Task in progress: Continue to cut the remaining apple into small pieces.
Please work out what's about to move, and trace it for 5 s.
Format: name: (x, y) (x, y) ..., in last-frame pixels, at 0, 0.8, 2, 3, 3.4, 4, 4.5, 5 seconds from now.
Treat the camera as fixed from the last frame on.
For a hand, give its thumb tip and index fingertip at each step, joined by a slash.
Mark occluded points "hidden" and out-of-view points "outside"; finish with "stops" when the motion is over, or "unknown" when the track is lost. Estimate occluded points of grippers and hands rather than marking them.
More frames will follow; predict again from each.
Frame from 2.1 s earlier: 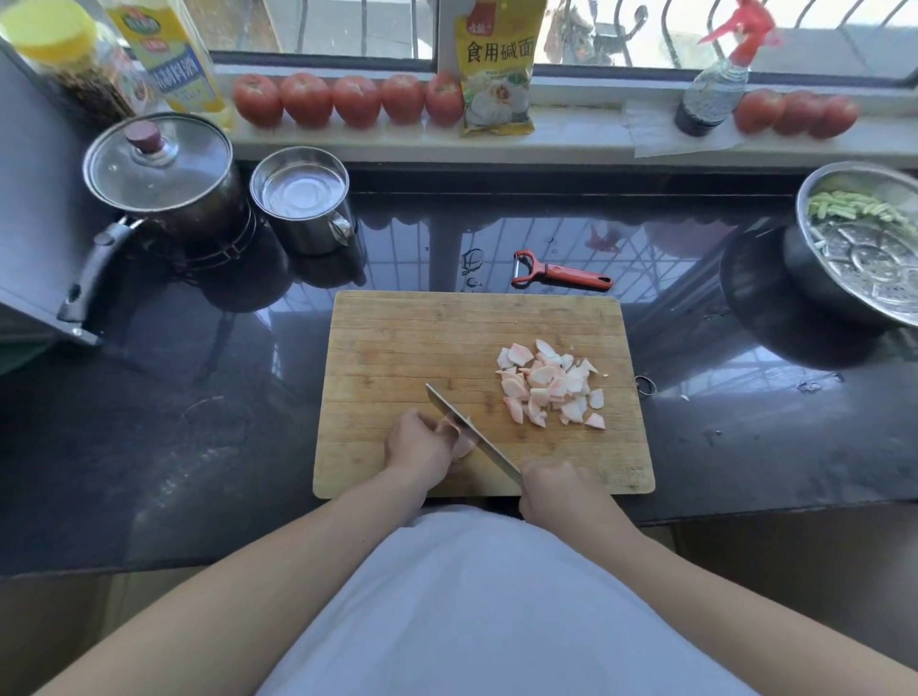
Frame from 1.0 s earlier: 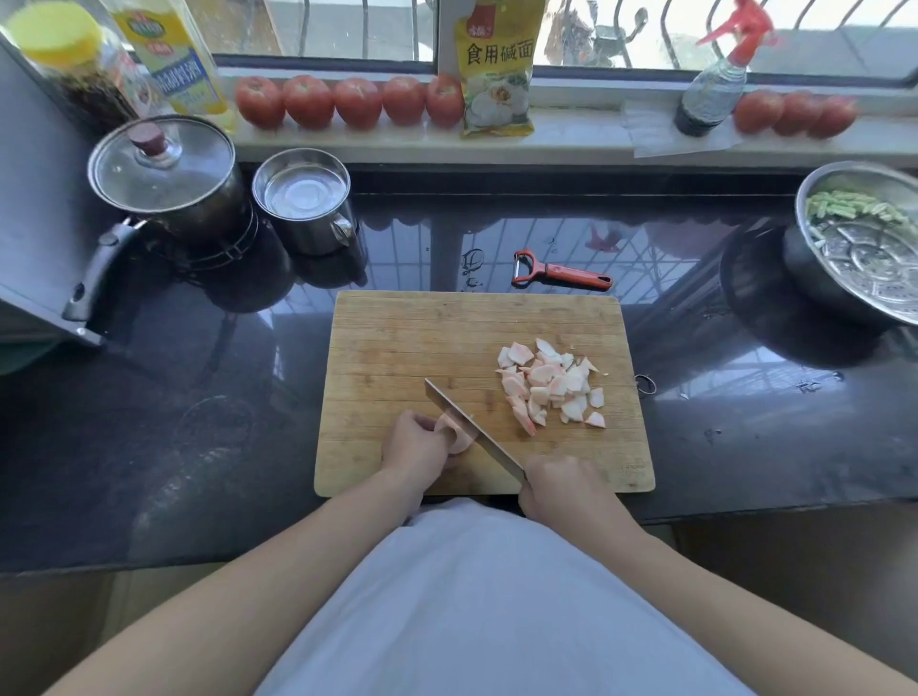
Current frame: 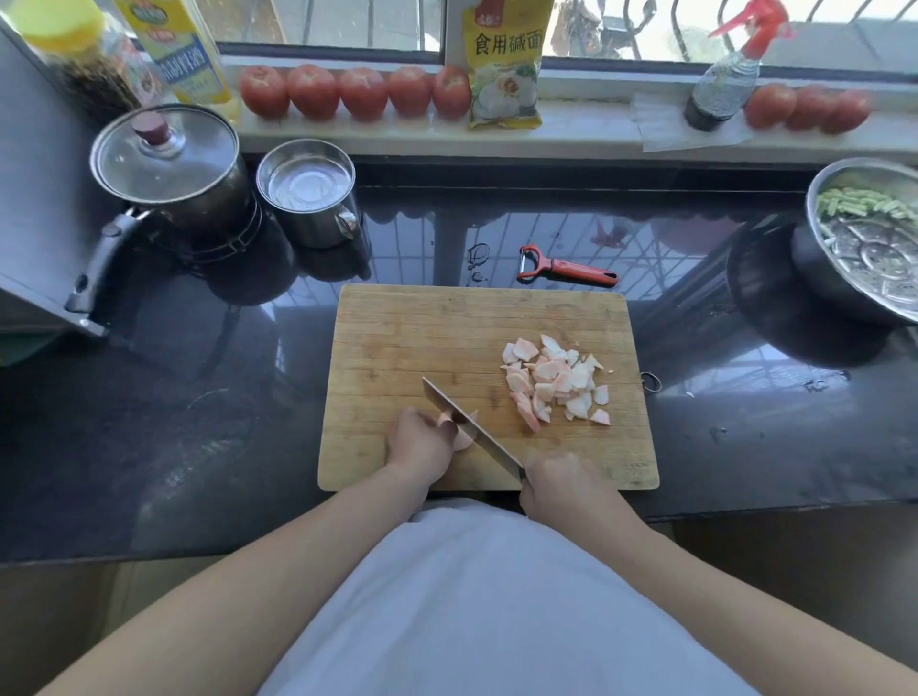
steel cleaver with wooden handle: (479, 433) (467, 409) (476, 419) (450, 417) (477, 441) (483, 450) (470, 444) (504, 415)
left hand: (445, 412)/(437, 424) (447, 410)/(437, 423) (444, 417)/(431, 424) (452, 422)/(438, 421) (436, 435)/(432, 431) (448, 437)/(441, 431) (447, 443)/(440, 431) (439, 430)/(439, 421)
right hand: (537, 475)/(535, 486) (514, 451)/(510, 466) (526, 462)/(525, 478) (507, 459)/(493, 453) (531, 477)/(534, 488) (547, 492)/(546, 498) (531, 485)/(526, 493) (547, 458)/(537, 473)

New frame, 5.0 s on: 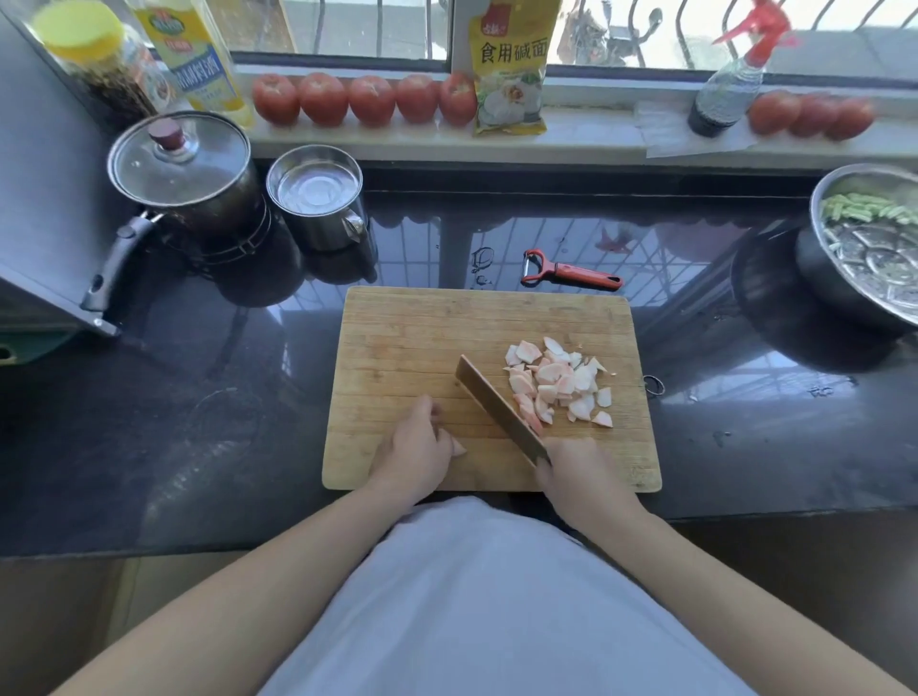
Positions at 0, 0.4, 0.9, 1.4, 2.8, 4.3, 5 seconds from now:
steel cleaver with wooden handle: (506, 416) (493, 430) (475, 442) (479, 440) (469, 442) (452, 433) (484, 424)
left hand: (442, 430)/(443, 421) (456, 446)/(465, 478) (459, 449)/(467, 477) (457, 450)/(472, 483) (454, 438)/(466, 474) (454, 444)/(465, 471) (434, 422)/(436, 423)
right hand: (549, 459)/(539, 473) (538, 473)/(549, 496) (528, 478)/(527, 497) (531, 482)/(539, 503) (525, 477)/(520, 487) (510, 468)/(506, 473) (528, 468)/(534, 487)

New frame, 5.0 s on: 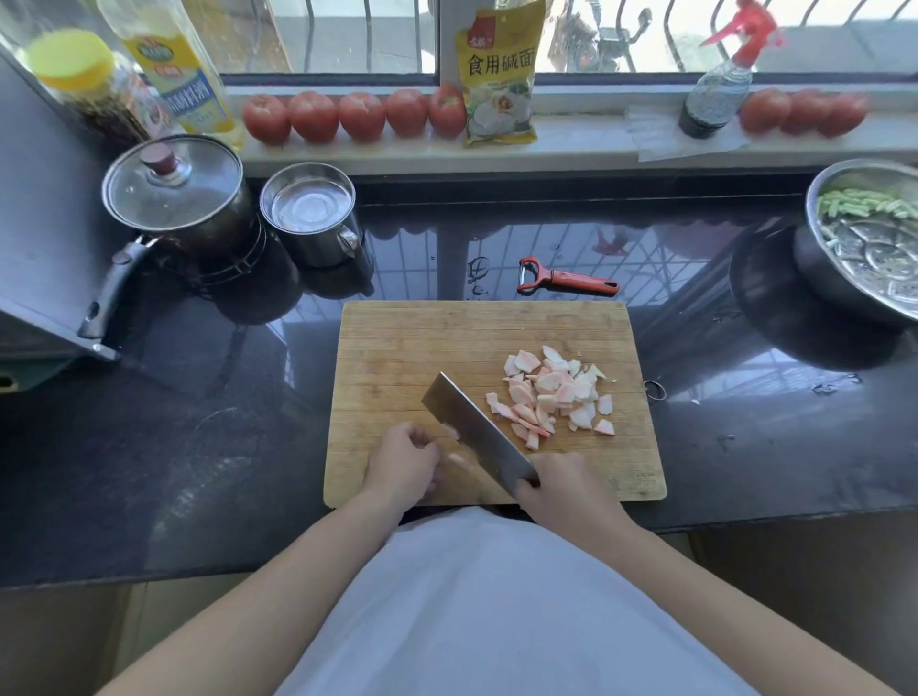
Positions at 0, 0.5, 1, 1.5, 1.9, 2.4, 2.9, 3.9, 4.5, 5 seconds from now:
steel cleaver with wooden handle: (483, 438) (516, 422) (477, 443) (524, 405) (554, 422) (563, 438) (551, 453) (571, 455) (569, 462) (567, 462)
left hand: (434, 437)/(436, 437) (447, 416)/(453, 421) (353, 424)/(363, 420) (371, 394)/(388, 389) (543, 441)/(556, 436) (559, 426)/(572, 416) (529, 391)/(563, 378) (483, 436)/(520, 448) (532, 409)/(528, 409) (533, 415)/(527, 417)
right hand: (529, 481)/(536, 500) (556, 465)/(564, 484) (528, 472)/(531, 487) (576, 449)/(573, 449) (644, 467)/(624, 450) (645, 493)/(618, 469) (637, 504)/(609, 481) (661, 512)/(631, 494) (673, 530)/(643, 508) (673, 529)/(642, 511)

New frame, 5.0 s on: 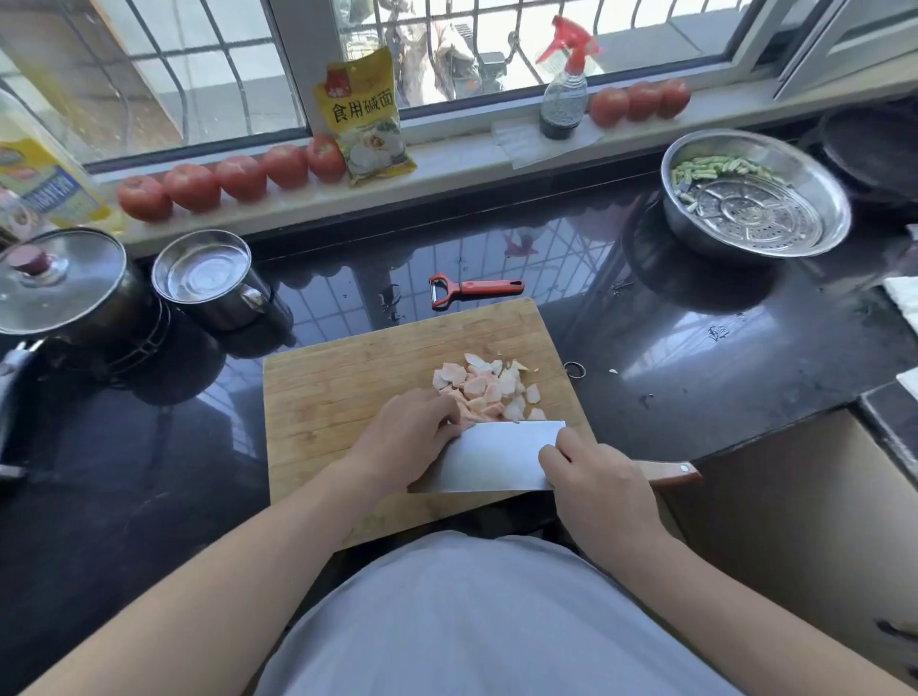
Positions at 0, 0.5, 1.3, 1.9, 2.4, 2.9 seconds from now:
steel cleaver with wooden handle: (499, 456) (502, 470) (561, 367) (567, 366) (389, 380) (336, 408)
left hand: (460, 421)/(456, 425) (515, 419)/(497, 395) (363, 459)/(375, 445) (358, 460)/(368, 447) (302, 467)/(300, 432) (267, 487)/(262, 461)
right hand: (605, 492)/(572, 482) (597, 494)/(566, 488) (598, 414)/(591, 425) (603, 415)/(597, 433) (440, 455)/(410, 413) (372, 466)/(358, 446)

